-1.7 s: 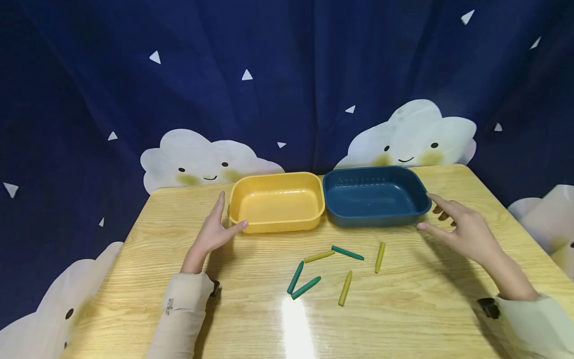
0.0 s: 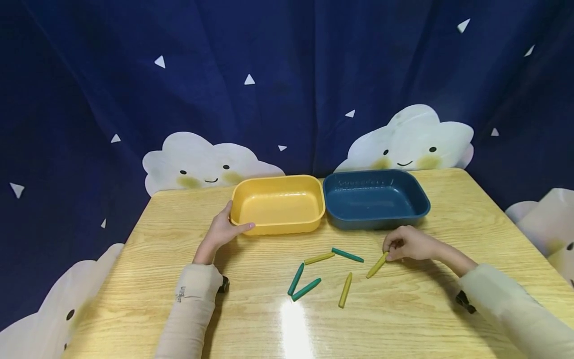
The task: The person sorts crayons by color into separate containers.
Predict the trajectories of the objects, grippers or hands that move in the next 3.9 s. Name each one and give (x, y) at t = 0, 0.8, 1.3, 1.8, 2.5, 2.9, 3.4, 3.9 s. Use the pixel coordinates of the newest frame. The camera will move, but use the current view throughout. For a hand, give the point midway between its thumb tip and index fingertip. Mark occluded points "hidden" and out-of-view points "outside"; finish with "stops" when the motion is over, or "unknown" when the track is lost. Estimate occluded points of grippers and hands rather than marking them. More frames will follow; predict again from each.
yellow crayon: (378, 265) (367, 236) (353, 199) (337, 181) (316, 172) (301, 175) (293, 184) (289, 189)
right hand: (388, 256) (381, 227) (369, 190) (350, 175) (326, 168) (312, 170) (305, 176) (300, 180)

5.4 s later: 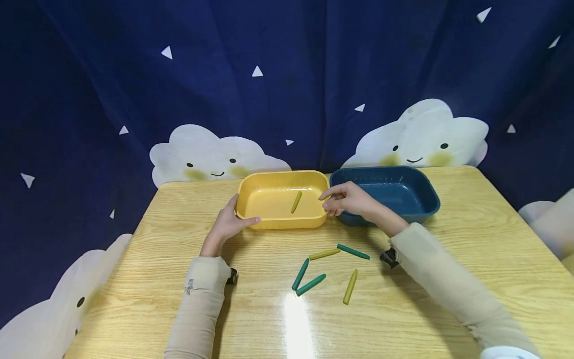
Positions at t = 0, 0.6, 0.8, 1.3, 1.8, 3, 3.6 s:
yellow crayon: (351, 286) (351, 286) (351, 286) (351, 286) (348, 281) (322, 199) (306, 176)
right hand: (324, 203) (346, 243) (355, 257) (357, 275) (356, 270) (330, 184) (312, 160)

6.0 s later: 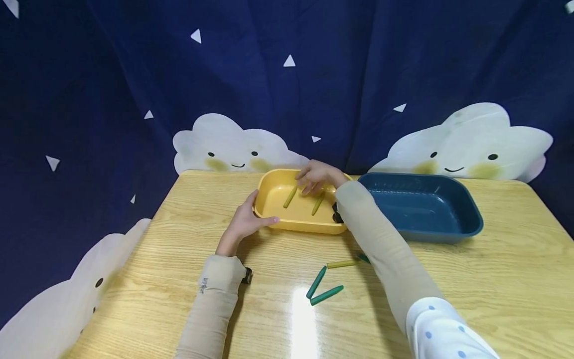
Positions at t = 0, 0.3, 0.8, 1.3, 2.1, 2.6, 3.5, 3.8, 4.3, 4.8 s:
yellow crayon: (342, 264) (342, 264) (342, 264) (342, 264) (342, 264) (342, 264) (348, 256) (352, 251) (359, 233) (348, 207)
right hand: (299, 182) (299, 173) (305, 167) (316, 181) (341, 234) (351, 258) (358, 253) (365, 247) (370, 229) (361, 198)

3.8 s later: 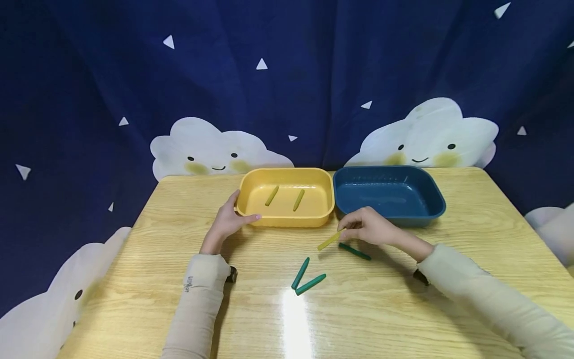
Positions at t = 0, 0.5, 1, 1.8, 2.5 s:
yellow crayon: (330, 240) (336, 222) (324, 199) (308, 168) (278, 162)
right hand: (342, 235) (345, 218) (335, 190) (314, 157) (287, 152)

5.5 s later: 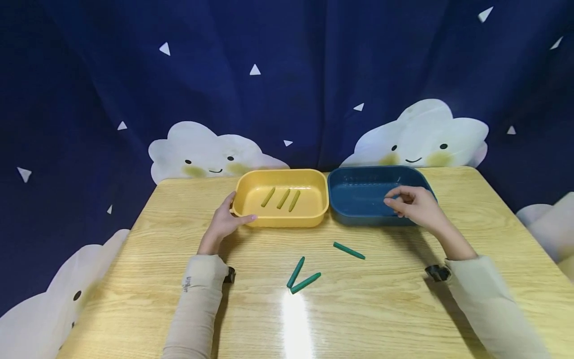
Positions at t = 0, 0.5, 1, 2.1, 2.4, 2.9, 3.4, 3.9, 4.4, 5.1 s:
green crayon: (296, 272) (296, 272) (296, 272) (296, 272) (296, 272) (296, 272) (300, 268) (307, 243) (330, 214) (361, 181)
left hand: (247, 203) (247, 203) (243, 201) (275, 246) (288, 259) (304, 262) (303, 266) (313, 239) (334, 209) (364, 179)
right hand: (387, 200) (436, 198) (436, 195) (425, 197) stops

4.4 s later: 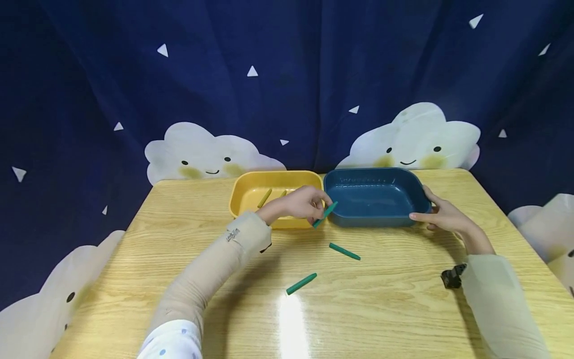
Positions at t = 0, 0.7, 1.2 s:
green crayon: (326, 214) (357, 182) (370, 169)
left hand: (330, 210) (359, 180) (373, 167)

